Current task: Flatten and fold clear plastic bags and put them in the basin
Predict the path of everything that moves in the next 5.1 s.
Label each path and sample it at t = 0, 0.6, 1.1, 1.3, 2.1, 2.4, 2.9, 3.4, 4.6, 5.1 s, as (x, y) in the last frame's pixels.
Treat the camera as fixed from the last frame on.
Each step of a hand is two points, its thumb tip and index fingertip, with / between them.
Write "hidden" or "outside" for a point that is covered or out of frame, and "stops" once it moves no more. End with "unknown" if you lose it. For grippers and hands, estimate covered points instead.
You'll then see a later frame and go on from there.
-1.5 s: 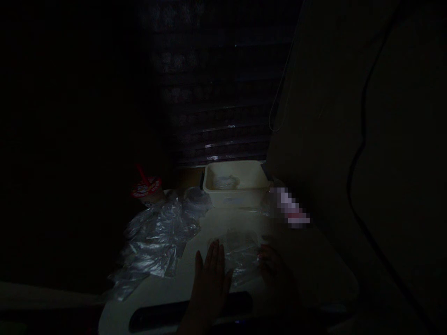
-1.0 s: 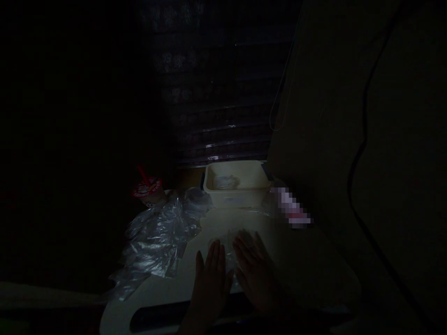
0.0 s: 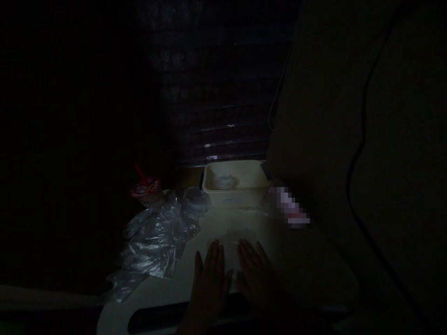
left hand: (228, 272)/(224, 248) (228, 272)/(224, 249) (229, 272)/(224, 248) (228, 271)/(224, 247) (205, 264)/(203, 241) (212, 268)/(216, 253) (211, 268)/(216, 257) (218, 270)/(221, 256) (209, 246)/(213, 249) (222, 250)/(224, 244)
right hand: (240, 275)/(235, 250) (235, 269)/(233, 244) (244, 261)/(241, 239) (244, 259)/(242, 239) (248, 257)/(248, 235) (249, 256)/(248, 235) (248, 255)/(248, 235) (252, 255)/(250, 235) (248, 242)/(240, 237) (252, 242)/(240, 247)

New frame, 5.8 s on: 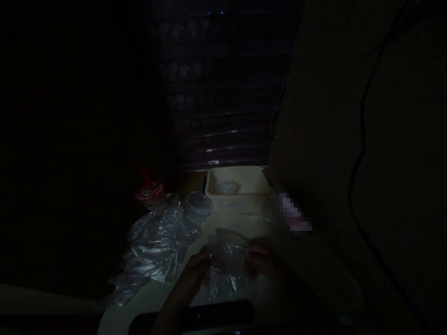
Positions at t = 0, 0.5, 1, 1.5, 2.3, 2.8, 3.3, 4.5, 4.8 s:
clear plastic bag: (228, 266) (228, 267) (230, 271) (233, 270) (232, 270) (232, 272) (229, 274) (218, 276) (228, 266)
left hand: (216, 257)/(219, 263) (211, 260)/(214, 264) (207, 259)/(208, 264) (213, 269)/(217, 250) (210, 273)/(214, 256) (204, 273)/(213, 254) (209, 270)/(209, 252) (209, 280)/(214, 257) (208, 282)/(216, 260)
right hand: (246, 252)/(244, 259) (249, 253)/(244, 256) (251, 259)/(253, 265) (256, 259)/(250, 254) (258, 261)/(249, 244) (257, 260)/(248, 244) (252, 272)/(241, 249) (226, 286)/(218, 256) (205, 302)/(208, 263)

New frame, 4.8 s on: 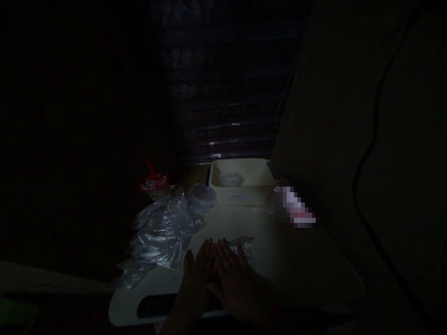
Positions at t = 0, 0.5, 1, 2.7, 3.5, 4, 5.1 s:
clear plastic bag: (230, 255) (222, 260) (225, 262) (230, 225) (230, 218) (231, 224) (235, 224)
left hand: (211, 269)/(219, 249) (210, 265)/(216, 246) (213, 265)/(217, 246) (224, 223)/(228, 225) (230, 219)/(225, 222) (226, 217)/(229, 219) (230, 224)/(235, 211)
right hand: (209, 287)/(211, 251) (217, 282)/(220, 250) (229, 272)/(232, 244) (234, 221)/(233, 225) (236, 214)/(238, 221) (240, 215)/(236, 219) (242, 219)/(235, 211)

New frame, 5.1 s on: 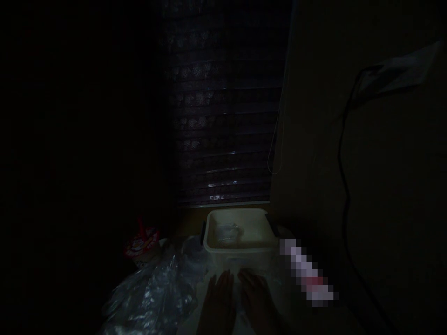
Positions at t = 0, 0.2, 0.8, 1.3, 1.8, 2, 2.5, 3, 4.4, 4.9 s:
left hand: (230, 300)/(236, 279) (234, 304)/(236, 282) (232, 308)/(235, 283) (229, 305)/(235, 284) (230, 307)/(236, 284) (229, 306)/(235, 283) (226, 306)/(234, 283) (225, 306)/(234, 283) (228, 308)/(233, 283) (229, 309)/(233, 283)
right hand: (246, 292)/(236, 277) (242, 293)/(235, 279) (232, 309)/(229, 290) (232, 314)/(229, 289) stops

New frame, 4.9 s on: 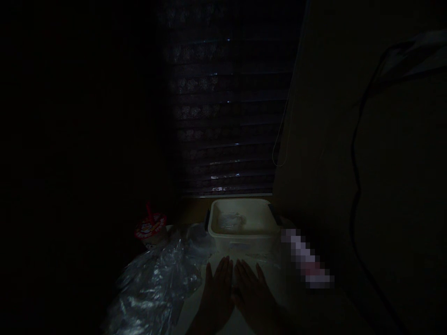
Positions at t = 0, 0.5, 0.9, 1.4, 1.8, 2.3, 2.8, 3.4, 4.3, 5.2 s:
clear plastic bag: (234, 280) (233, 280) (234, 280) (234, 280) (234, 281) (237, 280) (235, 280) (235, 283) (236, 292) (238, 295)
left hand: (231, 288)/(235, 266) (229, 289)/(235, 266) (230, 289)/(235, 265) (232, 288)/(235, 265) (233, 288)/(235, 266) (234, 287)/(235, 264) (221, 275)/(227, 257) (225, 283)/(230, 261) (229, 287)/(233, 273) (233, 290)/(234, 272)
right hand: (234, 292)/(232, 270) (234, 292)/(232, 269) (234, 292)/(232, 270) (235, 293)/(233, 269) (235, 292)/(233, 269) (250, 278)/(244, 263) (251, 278)/(243, 264) (252, 286)/(238, 268) (246, 280)/(239, 279) (249, 278)/(244, 283)

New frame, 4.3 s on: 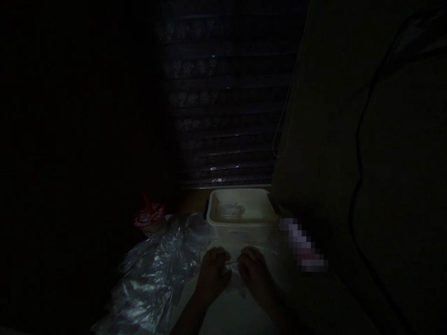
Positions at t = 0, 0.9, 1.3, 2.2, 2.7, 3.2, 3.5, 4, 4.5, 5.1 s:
clear plastic bag: (234, 276) (235, 279) (231, 280) (233, 286) (237, 280) (238, 279) (239, 280) (233, 280) (234, 275) (233, 275)
left hand: (227, 271)/(231, 259) (231, 274)/(232, 258) (228, 263)/(232, 256) (228, 269)/(227, 273) (226, 270)/(227, 271) (229, 268)/(228, 275) (230, 270)/(229, 275) (227, 266)/(227, 270) (228, 265)/(227, 268) (224, 263)/(227, 263)
right hand: (243, 265)/(237, 265) (246, 264)/(242, 268) (245, 261)/(240, 265) (240, 269)/(236, 253) (243, 264)/(241, 248) (244, 260)/(246, 241) (243, 264)/(240, 247) (239, 275)/(234, 252) (240, 269)/(237, 250) (238, 270)/(234, 262)

